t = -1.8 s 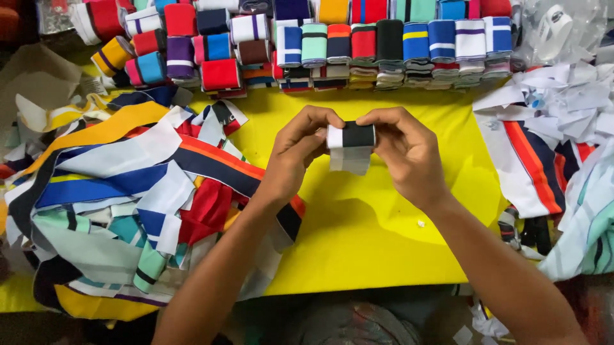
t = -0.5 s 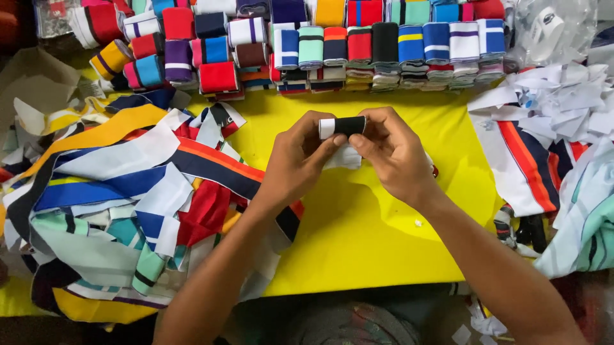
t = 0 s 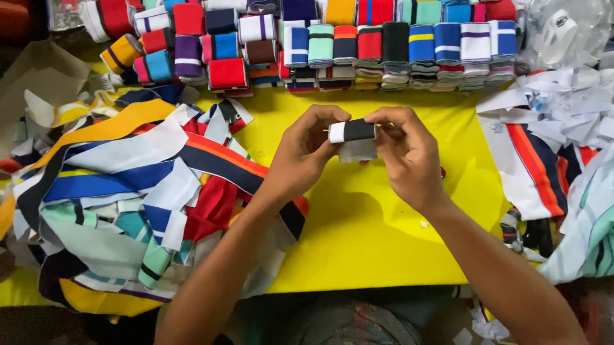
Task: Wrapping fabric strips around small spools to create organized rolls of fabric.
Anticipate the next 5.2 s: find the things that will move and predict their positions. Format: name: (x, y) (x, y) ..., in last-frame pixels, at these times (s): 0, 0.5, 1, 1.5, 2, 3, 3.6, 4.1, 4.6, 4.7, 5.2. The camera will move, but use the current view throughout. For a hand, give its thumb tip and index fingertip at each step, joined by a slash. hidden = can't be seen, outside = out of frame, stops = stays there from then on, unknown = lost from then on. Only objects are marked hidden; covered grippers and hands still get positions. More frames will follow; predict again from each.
black and white fabric roll: (352, 132) (349, 131) (358, 133) (355, 128) (354, 132) (349, 132) (349, 129) (341, 127) (339, 127) (337, 128) (284, 60)
left hand: (338, 139)/(347, 115) (341, 132)/(340, 110) (348, 139)/(350, 122) (349, 142)/(349, 116) (325, 128)/(343, 112) (341, 134)/(343, 120) (341, 129)/(336, 107) (331, 125)/(326, 104) (328, 125)/(325, 111) (326, 127)/(322, 115) (279, 83)/(269, 81)
right hand: (379, 131)/(371, 117) (381, 133)/(368, 118) (368, 135)/(365, 124) (363, 139)/(363, 125) (373, 142)/(363, 122) (359, 140)/(364, 128) (369, 133)/(375, 120) (358, 131)/(354, 123) (358, 130)/(354, 123) (356, 127)/(351, 119) (288, 40)/(287, 24)

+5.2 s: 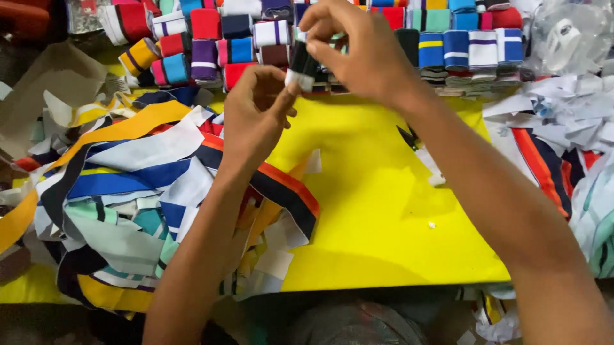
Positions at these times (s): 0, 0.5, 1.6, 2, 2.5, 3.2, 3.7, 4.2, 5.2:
black and white fabric roll: (303, 63) (286, 48) stops
yellow fabric strip with white backing: (263, 218) (263, 218) (266, 226) (363, 141) (394, 127) (380, 128) (378, 150) (373, 144) (369, 146)
left hand: (298, 85)/(288, 83) (290, 82)/(283, 55) (302, 159)/(313, 145) (317, 181)/(325, 160) (388, 156)/(372, 162) (372, 140)/(356, 133) (396, 168)/(388, 134) (382, 144)/(382, 127) (355, 134)/(376, 124)
right hand: (308, 44)/(308, 28) (284, 24)/(279, 30) (309, 167)/(308, 156) (414, 104)/(412, 97) (452, 96)/(444, 87) (432, 106)/(423, 102) (398, 125)/(411, 133) (399, 118)/(389, 104) (391, 127)/(382, 123)

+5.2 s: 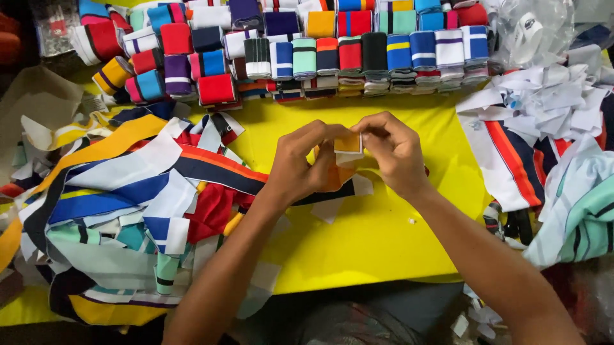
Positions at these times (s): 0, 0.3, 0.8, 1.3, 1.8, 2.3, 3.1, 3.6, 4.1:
left hand: (330, 141)/(348, 130) (334, 135)/(342, 122) (339, 143)/(343, 131) (337, 142)/(339, 128) (332, 140)/(340, 128) (334, 138)/(341, 130) (340, 143)/(340, 130) (337, 146)/(341, 133) (342, 143)/(340, 128)
right hand: (364, 132)/(354, 128) (350, 136)/(347, 130) (351, 133)/(349, 130) (350, 135)/(348, 128) (360, 135)/(355, 126) (365, 134)/(356, 132) (347, 145)/(348, 125) (358, 137)/(354, 127) (353, 137)/(350, 127)

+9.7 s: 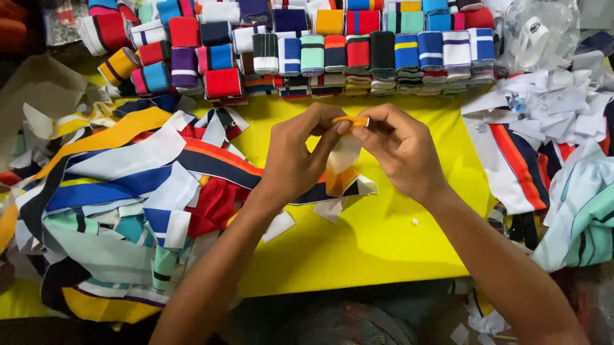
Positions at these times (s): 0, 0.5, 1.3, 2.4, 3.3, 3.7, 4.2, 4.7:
yellow fabric strip with white backing: (348, 134) (332, 136) (332, 149) (333, 145) (335, 151) (334, 147) (333, 147) (339, 144)
left hand: (344, 126)/(348, 117) (327, 133)/(331, 121) (318, 141)/(326, 132) (329, 140)/(329, 129) (314, 137)/(327, 132) (328, 144)/(331, 131) (331, 145)/(328, 126) (333, 146)/(335, 134)
right hand: (357, 130)/(356, 120) (343, 132)/(342, 124) (350, 140)/(343, 129) (338, 142)/(334, 136) (348, 142)/(340, 134) (340, 139)/(337, 131) (338, 141)/(336, 131) (346, 136)/(346, 126)

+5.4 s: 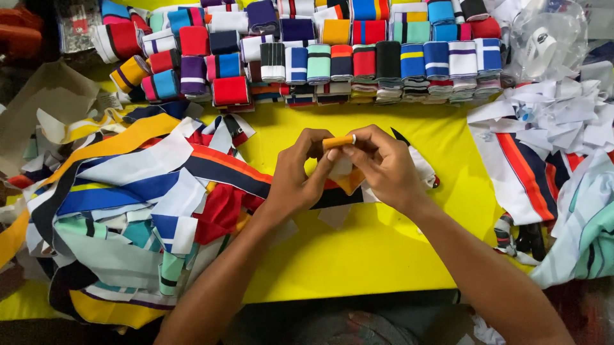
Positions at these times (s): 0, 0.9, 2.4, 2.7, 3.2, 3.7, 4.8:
yellow fabric strip with white backing: (340, 150) (341, 159) (365, 140) (388, 118) (350, 146) (339, 150) (333, 158)
left hand: (331, 152)/(334, 139) (331, 155)/(337, 144) (338, 170)/(356, 170) (337, 183)/(358, 175) (339, 167)/(344, 137) (330, 153)/(333, 139) (335, 157)/(332, 144)
right hand: (350, 149)/(345, 143) (348, 150)/(343, 139) (384, 139)/(390, 131) (406, 124)/(412, 115) (362, 143)/(367, 131) (354, 154)/(354, 142) (347, 155)/(346, 141)

